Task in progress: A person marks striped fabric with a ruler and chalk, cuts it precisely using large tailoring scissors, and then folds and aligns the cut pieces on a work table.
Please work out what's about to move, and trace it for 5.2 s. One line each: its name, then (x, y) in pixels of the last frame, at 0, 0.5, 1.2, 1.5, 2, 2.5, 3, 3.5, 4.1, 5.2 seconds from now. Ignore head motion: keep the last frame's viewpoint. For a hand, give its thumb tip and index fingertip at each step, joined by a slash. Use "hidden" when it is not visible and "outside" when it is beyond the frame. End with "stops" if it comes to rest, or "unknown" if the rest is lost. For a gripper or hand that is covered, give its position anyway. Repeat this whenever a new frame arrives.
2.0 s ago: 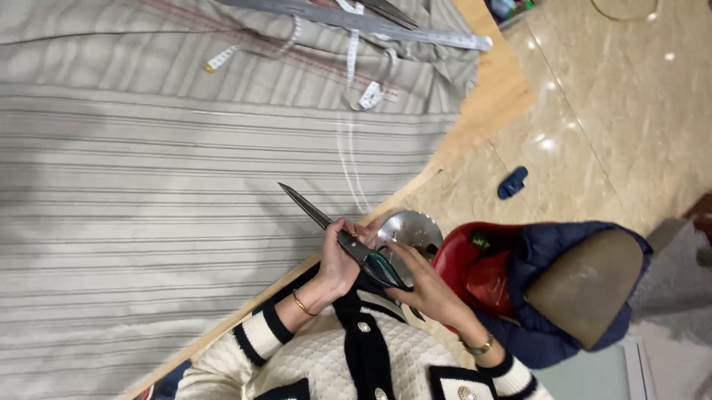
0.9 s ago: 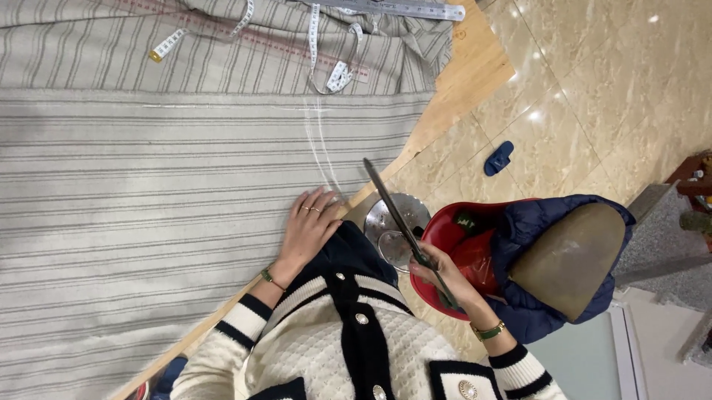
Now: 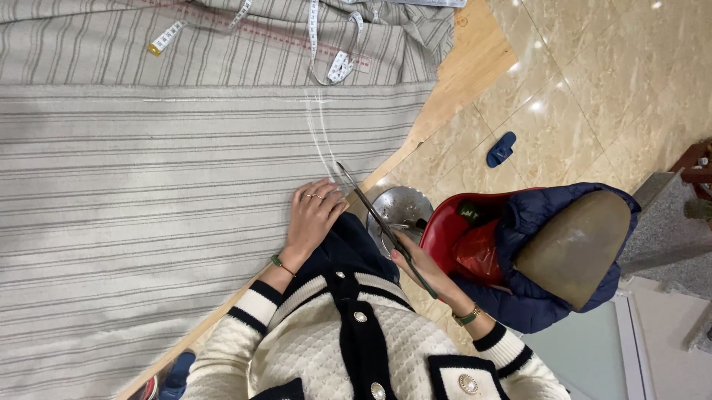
large green-handled tailoring scissors: (387, 231) (384, 232) (376, 226) (381, 232) (379, 236) (380, 238) (379, 235) (381, 239) (368, 227) (356, 215)
left hand: (345, 204)/(342, 194) (344, 201)/(342, 193) (340, 199)/(342, 193) (338, 193)/(341, 188) (340, 199)/(343, 195) (338, 199)/(342, 193) (340, 200)/(342, 194) (339, 195)/(341, 191) (333, 186)/(335, 191) (334, 194)/(335, 192)
right hand: (385, 250)/(386, 229) (378, 245)/(380, 230) (369, 238)/(377, 227) (375, 244)/(376, 232) (373, 251)/(379, 240) (379, 251)/(384, 242) (375, 249)/(378, 240) (382, 252)/(381, 242) (356, 237)/(363, 228) (349, 220)/(350, 221)

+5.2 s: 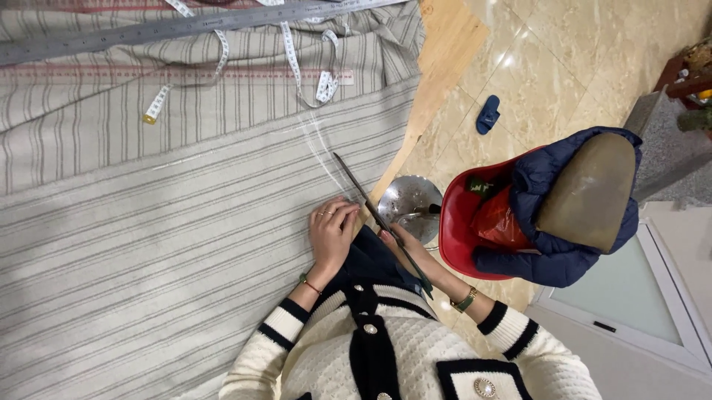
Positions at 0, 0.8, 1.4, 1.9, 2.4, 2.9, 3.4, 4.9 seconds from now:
large green-handled tailoring scissors: (382, 222) (367, 210) (359, 201) (352, 192) (348, 188) (347, 187) (356, 187) (378, 89)
grey striped fabric: (150, 222) (150, 222) (128, 215) (128, 212) (130, 214) (127, 214) (135, 231) (191, 242)
left hand: (356, 209)/(357, 207) (351, 208)/(353, 206) (347, 210)/(351, 207) (342, 210)/(348, 210) (340, 210)/(344, 211) (339, 209)/(344, 208) (343, 208)/(348, 207) (336, 129)/(292, 130)
right hand: (377, 230)/(376, 230) (359, 221)/(363, 223) (354, 205)/(350, 219) (348, 195)/(342, 202) (345, 192)/(343, 191) (340, 196)/(343, 194) (356, 189)/(346, 208) (388, 88)/(385, 104)

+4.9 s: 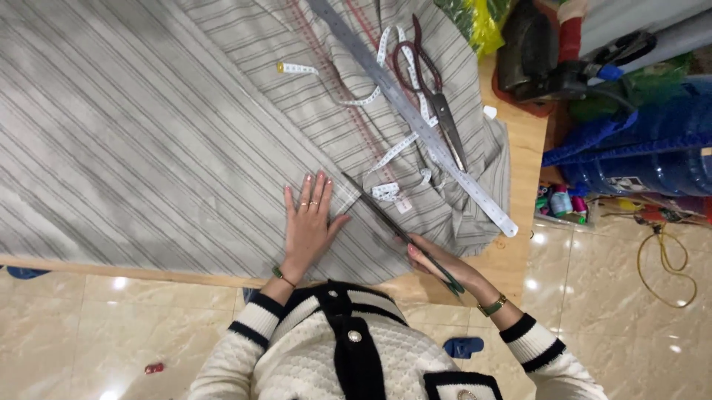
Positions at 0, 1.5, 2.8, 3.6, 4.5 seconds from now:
large green-handled tailoring scissors: (404, 236) (403, 233) (369, 205) (352, 188) (324, 169)
grey striped fabric: (200, 139) (200, 139) (200, 139) (177, 139) (155, 133)
left hand: (352, 217)/(332, 180) (352, 216)/(332, 179) (350, 216)/(327, 178) (344, 199)/(325, 180) (315, 185)/(311, 182)
right hand: (407, 245)/(397, 249) (406, 241)/(395, 239) (366, 214)/(368, 208) (343, 198)/(349, 193) (307, 173)/(322, 172)

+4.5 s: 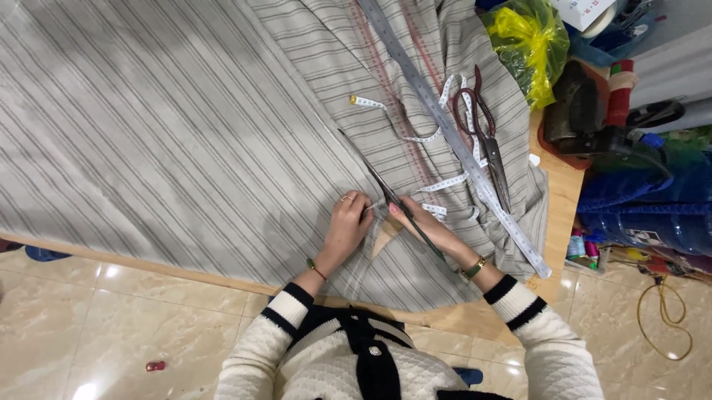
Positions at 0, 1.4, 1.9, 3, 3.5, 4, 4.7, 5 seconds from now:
large green-handled tailoring scissors: (393, 199) (359, 150) (352, 141) (326, 105) (311, 85) (290, 61) (262, 28) (258, 25)
grey striped fabric: (228, 144) (203, 113) (201, 99) (178, 82) (169, 84) (159, 78) (150, 72) (147, 68)
right hand: (383, 202)/(386, 200) (352, 165)/(356, 168) (348, 144)/(354, 159) (323, 103)/(329, 116) (310, 89)/(320, 107) (287, 62)/(299, 81) (251, 28)/(277, 57) (247, 19)/(274, 50)

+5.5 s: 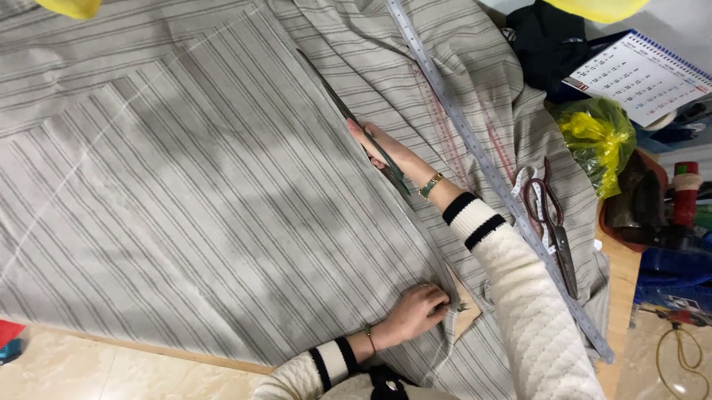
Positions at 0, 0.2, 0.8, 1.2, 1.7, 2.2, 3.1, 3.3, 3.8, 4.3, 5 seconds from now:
large green-handled tailoring scissors: (352, 119) (352, 119) (337, 98) (325, 79) (321, 72) (315, 68) (396, 247) (375, 314) (214, 371) (107, 362) (80, 357)
grey striped fabric: (267, 189) (267, 188) (264, 187) (267, 187) (265, 190) (261, 193) (252, 160) stops
left hand: (448, 308)/(447, 304) (447, 309)/(446, 306) (449, 308)/(445, 309) (449, 306)/(446, 307) (450, 306)/(447, 307) (451, 308)/(448, 308) (438, 350)/(433, 343) (380, 391)/(376, 391) outside (23, 393)/outside (154, 146)/(146, 98)
right hand: (348, 122)/(350, 135) (347, 120)/(347, 129) (329, 98)/(343, 119) (315, 81)/(328, 98) (307, 72)/(321, 89) (300, 64)/(313, 83) (403, 263)/(386, 255) (383, 337)/(365, 312) (212, 369)/(204, 375) (95, 368)/(105, 356) (66, 366)/(68, 365)

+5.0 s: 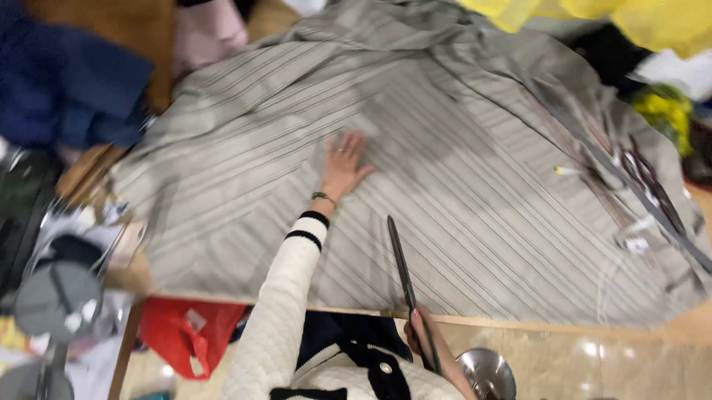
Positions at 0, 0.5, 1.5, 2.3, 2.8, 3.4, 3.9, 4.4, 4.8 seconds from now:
large green-handled tailoring scissors: (412, 304) (330, 372) outside (263, 351) (264, 348) (272, 348) (271, 325) (274, 314) (274, 301)
left hand: (376, 167)/(364, 136) (299, 201)/(289, 171) (252, 310)/(266, 299) (261, 298)/(276, 284) (259, 297)/(275, 286) (257, 295)/(273, 285) (253, 291)/(273, 285) (251, 290)/(272, 286) (242, 289)/(266, 283)
right hand: (412, 309)/(398, 315) (327, 390)/(316, 360) outside (250, 364)/(267, 348) (251, 358)/(266, 343) (266, 361)/(262, 349) (264, 333)/(259, 327) (268, 319)/(262, 318) (268, 300)/(259, 305)

